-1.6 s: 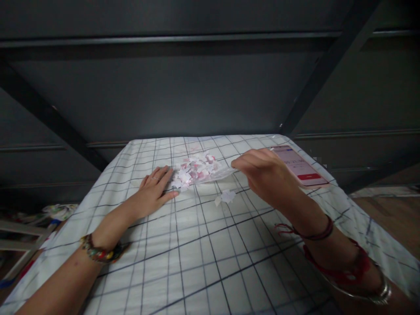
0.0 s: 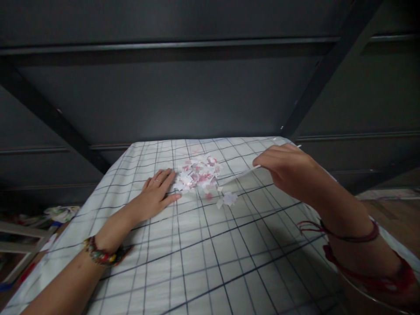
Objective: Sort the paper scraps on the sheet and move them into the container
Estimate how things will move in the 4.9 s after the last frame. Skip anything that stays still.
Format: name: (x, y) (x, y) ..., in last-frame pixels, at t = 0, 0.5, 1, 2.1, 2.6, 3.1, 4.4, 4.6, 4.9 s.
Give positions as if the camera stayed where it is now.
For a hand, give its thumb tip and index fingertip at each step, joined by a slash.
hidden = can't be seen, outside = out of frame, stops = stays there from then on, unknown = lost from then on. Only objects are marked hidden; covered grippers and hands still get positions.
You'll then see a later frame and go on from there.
white feather: (238, 178) (247, 185) (233, 181) (240, 186) (230, 179) (230, 181) (241, 182) (239, 174) (226, 183)
right hand: (275, 167)/(260, 176) (279, 168)/(264, 178) (269, 169)/(253, 178) (275, 166)/(262, 177) (266, 169)/(251, 178) (265, 169)/(250, 179) (276, 165)/(265, 176) (277, 165)/(264, 173) (262, 172)/(249, 181)

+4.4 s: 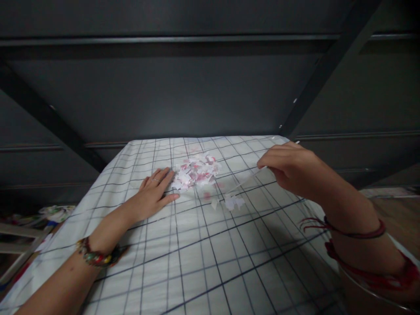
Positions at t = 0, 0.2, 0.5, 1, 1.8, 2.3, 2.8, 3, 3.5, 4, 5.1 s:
white feather: (240, 181) (238, 173) (225, 182) (223, 183) (213, 182) (206, 187) (209, 184) (211, 185) (219, 182) (209, 186) (214, 188)
right hand: (276, 163)/(264, 174) (276, 163)/(263, 172) (262, 170)/(248, 180) (259, 172)/(244, 182) (246, 175)/(234, 185) (237, 178)/(228, 190) (239, 176)/(228, 187) (244, 174)/(231, 186) (255, 173)/(239, 183) (245, 176)/(232, 188) (253, 180)/(236, 189)

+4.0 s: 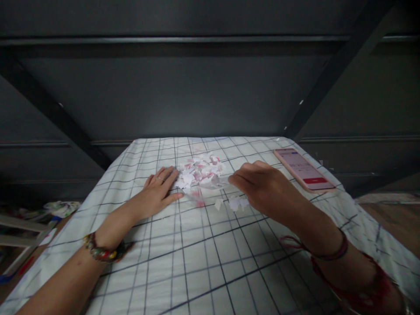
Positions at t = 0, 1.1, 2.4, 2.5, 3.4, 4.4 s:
white feather: (215, 186) (220, 188) (210, 191) (213, 191) (233, 176) (241, 182)
right hand: (252, 176)/(238, 188) (260, 181)/(242, 190) (243, 185)/(230, 196) (247, 184)/(231, 193) (270, 171)/(257, 180) (275, 174)/(260, 180)

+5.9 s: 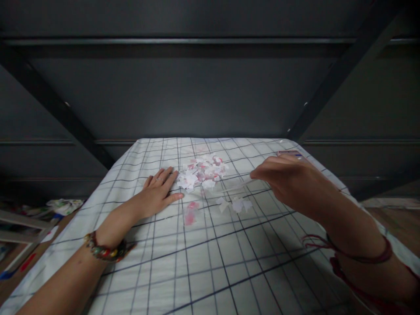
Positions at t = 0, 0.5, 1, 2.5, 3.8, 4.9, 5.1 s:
right hand: (275, 176)/(256, 185) (273, 175)/(254, 183) (264, 178)/(245, 187) (272, 175)/(254, 182) (267, 177)/(249, 186) (273, 174)/(253, 182) (274, 176)/(255, 183)

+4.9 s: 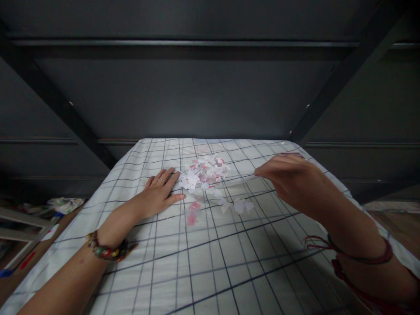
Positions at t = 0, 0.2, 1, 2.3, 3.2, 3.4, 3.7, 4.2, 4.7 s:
white feather: (237, 181) (235, 182) (234, 185) (233, 186) (233, 186) (233, 180) (231, 188) (234, 184) (244, 185)
left hand: (185, 195)/(178, 174) (184, 195)/(179, 174) (185, 194)/(179, 173) (189, 198)/(192, 181) stops

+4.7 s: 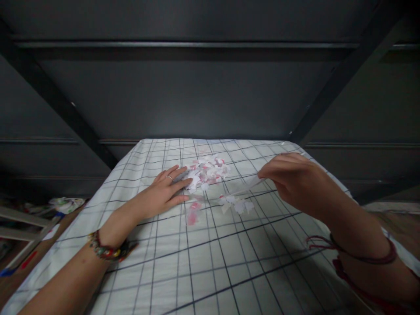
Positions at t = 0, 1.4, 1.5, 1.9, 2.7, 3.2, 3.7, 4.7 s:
white feather: (243, 186) (225, 190) (228, 186) (225, 186) (222, 187) (222, 189) (228, 188) (228, 182)
left hand: (187, 199)/(193, 183) (187, 199)/(192, 182) (187, 199)/(191, 182) (188, 199)/(192, 182) (187, 199)/(192, 183) (188, 201)/(195, 184) (192, 206)/(200, 188) (193, 205)/(200, 187)
right hand: (278, 176)/(260, 183) (264, 182)/(247, 193) (267, 180)/(248, 189) (261, 181)/(245, 188) (258, 182)/(243, 193) (260, 182)/(246, 194) (267, 181)/(249, 192) (270, 177)/(252, 188)

